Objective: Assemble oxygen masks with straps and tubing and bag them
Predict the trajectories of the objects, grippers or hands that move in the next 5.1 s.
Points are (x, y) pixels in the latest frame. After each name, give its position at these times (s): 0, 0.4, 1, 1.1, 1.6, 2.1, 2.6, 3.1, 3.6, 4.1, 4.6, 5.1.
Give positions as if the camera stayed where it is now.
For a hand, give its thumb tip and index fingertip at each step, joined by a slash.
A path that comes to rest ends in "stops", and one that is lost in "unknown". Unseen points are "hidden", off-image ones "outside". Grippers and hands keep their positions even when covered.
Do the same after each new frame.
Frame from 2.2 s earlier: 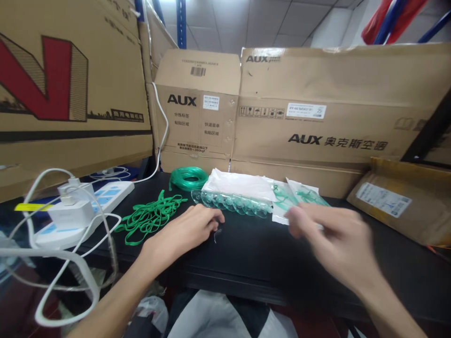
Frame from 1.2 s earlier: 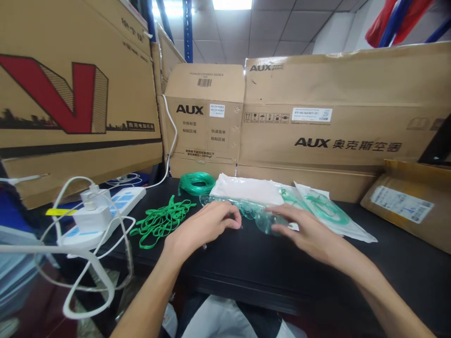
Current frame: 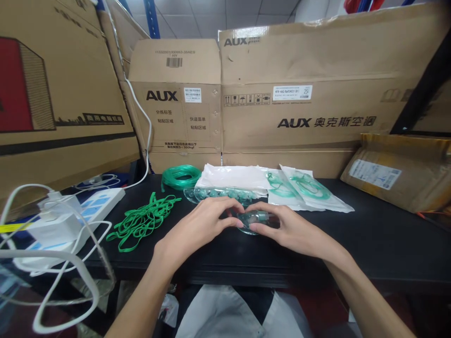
clear green oxygen mask: (253, 222) (254, 216) (253, 216) (253, 216) (254, 203) (258, 204) (261, 206) (262, 207) (264, 209) (264, 207) (266, 212) (266, 219)
silver metal nose clip: hidden hidden hidden hidden hidden (249, 191) (255, 195) (259, 196) (261, 199) (266, 207) (265, 216) (266, 222)
left hand: (244, 222)/(245, 214) (245, 216)/(245, 209) (243, 215)/(244, 209) (243, 215)/(245, 209) (243, 197)/(233, 202) (248, 192)/(244, 207) (253, 198)/(256, 197) (255, 202)/(257, 198) (257, 206)/(257, 202) (261, 215)/(260, 214) (264, 225)/(264, 220) (263, 221)/(264, 227)
right hand: (251, 225)/(244, 216) (252, 218)/(243, 208) (252, 218)/(242, 204) (252, 218)/(241, 205) (252, 212)/(247, 195) (263, 192)/(249, 189) (262, 204)/(260, 196) (263, 205)/(263, 203) (264, 206)/(263, 207) (267, 211)/(270, 210) (263, 227)/(269, 218) (266, 223)/(269, 223)

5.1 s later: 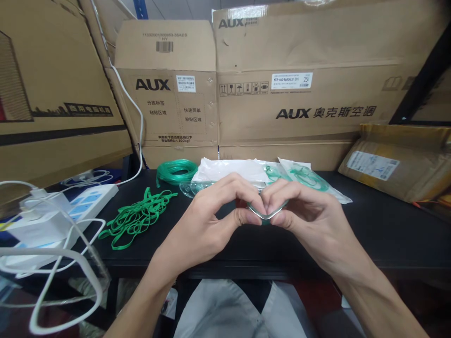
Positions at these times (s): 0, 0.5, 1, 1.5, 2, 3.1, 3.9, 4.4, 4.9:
clear green oxygen mask: (266, 213) (265, 218) (258, 218) (255, 214) (256, 205) (249, 227) (268, 219) (275, 225) (275, 225)
silver metal nose clip: (266, 216) (267, 222) (261, 222) (257, 207) (249, 192) (245, 226) (262, 218) hidden hidden
green elastic strap: hidden hidden hidden hidden hidden (153, 190) (233, 229) (234, 239) (229, 193)
left hand: (263, 215)/(264, 221) (263, 217)/(262, 223) (262, 217)/(257, 224) (259, 208)/(256, 210) (254, 196)/(258, 205) (148, 161)/(149, 163) (242, 200)/(242, 200) (244, 212)/(249, 214) (225, 180)/(231, 179)
right hand: (266, 216)/(270, 216) (269, 222)/(271, 222) (261, 222)/(264, 223) (258, 209)/(263, 214) (243, 204)/(241, 184) (245, 235)/(239, 217) (261, 226)/(256, 211) (256, 215)/(248, 196) (273, 200)/(273, 202)

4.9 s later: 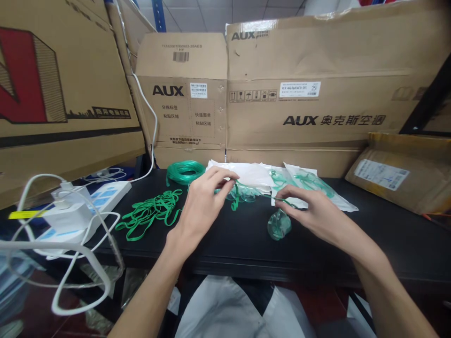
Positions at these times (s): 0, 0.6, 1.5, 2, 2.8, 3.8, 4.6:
clear green oxygen mask: (279, 224) (279, 224) (279, 224) (276, 220) (277, 205) (270, 208) (266, 203)
silver metal nose clip: hidden hidden hidden hidden (277, 195) (266, 196) (261, 192)
green elastic strap: (236, 194) (242, 193) (257, 218) (251, 217) (250, 219) stops
left hand: (233, 182)/(239, 181) (222, 192)/(225, 191) (266, 210)/(271, 207) (257, 203)/(261, 201) (262, 212)/(271, 211) (266, 214)/(270, 210) (265, 202)/(267, 204)
right hand: (278, 203)/(278, 205) (295, 197)/(299, 201) (275, 211)/(273, 214) (274, 225)/(264, 209) (277, 206)/(282, 213) (268, 201)/(262, 192) (269, 201)/(266, 204)

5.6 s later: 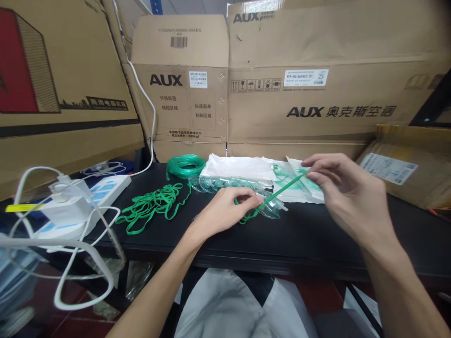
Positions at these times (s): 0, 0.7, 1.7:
clear green oxygen mask: (268, 206) (273, 200) (254, 209)
green elastic strap: (264, 204) (252, 207) (246, 211)
left hand: (263, 197)/(256, 213) (255, 214)/(251, 219) (243, 215)/(244, 221)
right hand: (309, 172)/(309, 176) (265, 196)/(267, 183) (252, 226)/(249, 232)

